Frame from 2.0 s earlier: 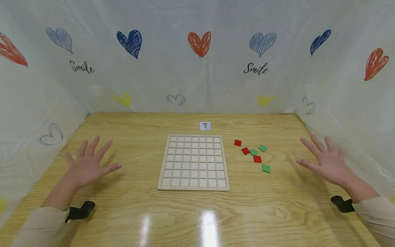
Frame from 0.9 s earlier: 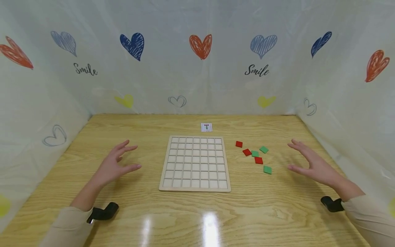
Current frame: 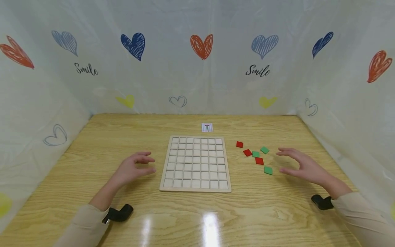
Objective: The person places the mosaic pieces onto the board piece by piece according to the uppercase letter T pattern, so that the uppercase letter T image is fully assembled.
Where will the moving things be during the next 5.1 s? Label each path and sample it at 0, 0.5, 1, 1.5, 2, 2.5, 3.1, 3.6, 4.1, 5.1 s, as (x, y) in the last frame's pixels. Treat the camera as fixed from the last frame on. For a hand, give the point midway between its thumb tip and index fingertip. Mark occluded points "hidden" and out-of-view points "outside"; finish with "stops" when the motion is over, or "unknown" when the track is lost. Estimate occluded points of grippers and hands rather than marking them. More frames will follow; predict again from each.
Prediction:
red square mosaic tile: (259, 161) (259, 161) (259, 161) (259, 161) (259, 161) (257, 161) (253, 161) (247, 158) (242, 156) (229, 154)
left hand: (152, 167) (159, 173) (164, 175) (165, 179) stops
right hand: (279, 164) (274, 166) (267, 167) (262, 167) (260, 166) (258, 166) (253, 164) (247, 162) (242, 159) (229, 156)

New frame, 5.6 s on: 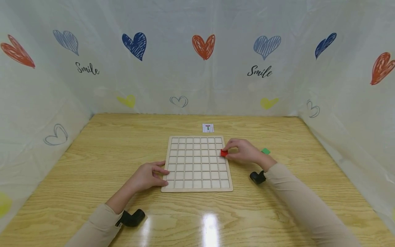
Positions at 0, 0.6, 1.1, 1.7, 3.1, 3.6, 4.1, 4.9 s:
red square mosaic tile: (224, 153) (217, 150) (212, 149) (205, 147) (193, 144) (190, 145) stops
right hand: (223, 156) (216, 153) (211, 152) (204, 149) (190, 146) stops

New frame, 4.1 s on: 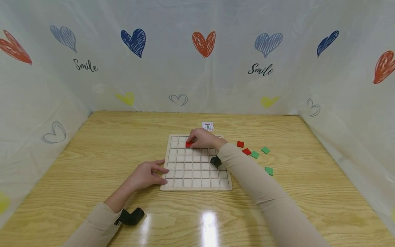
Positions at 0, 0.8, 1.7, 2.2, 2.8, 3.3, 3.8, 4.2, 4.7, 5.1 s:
right hand: (186, 146) (189, 147) (200, 152) (210, 151) (219, 151) (226, 153) (234, 154) (240, 155) (245, 156) (246, 156)

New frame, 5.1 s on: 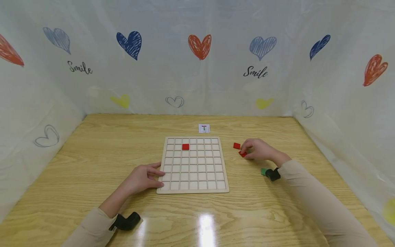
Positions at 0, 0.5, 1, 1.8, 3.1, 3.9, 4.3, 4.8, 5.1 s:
red square mosaic tile: (243, 154) (241, 155) (237, 153) (223, 149) (201, 146) (194, 146) stops
right hand: (242, 157) (240, 158) (235, 155) (220, 151) (196, 148) (189, 148) (189, 148) (188, 149) (191, 149)

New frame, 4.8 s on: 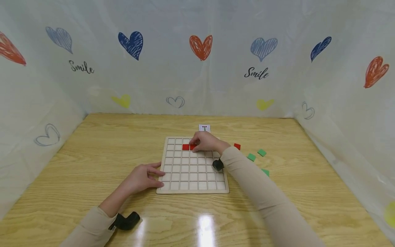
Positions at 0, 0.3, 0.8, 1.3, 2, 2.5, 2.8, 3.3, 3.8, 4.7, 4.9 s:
right hand: (188, 149) (191, 150) (198, 152) (204, 155) (214, 154) (222, 154) (226, 153) (233, 150) (236, 149) (232, 149) (230, 149)

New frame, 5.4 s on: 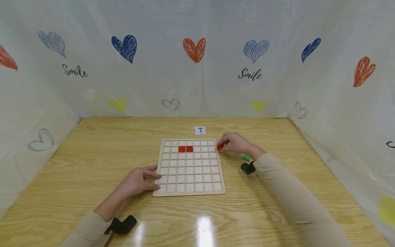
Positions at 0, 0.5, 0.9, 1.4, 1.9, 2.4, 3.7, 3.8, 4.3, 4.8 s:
red square mosaic tile: (220, 148) (212, 147) (207, 147) (199, 148) stops
right hand: (217, 149) (210, 148) (204, 149) (196, 149) (193, 150) (193, 151) (199, 151) (201, 153) (210, 158) (220, 161)

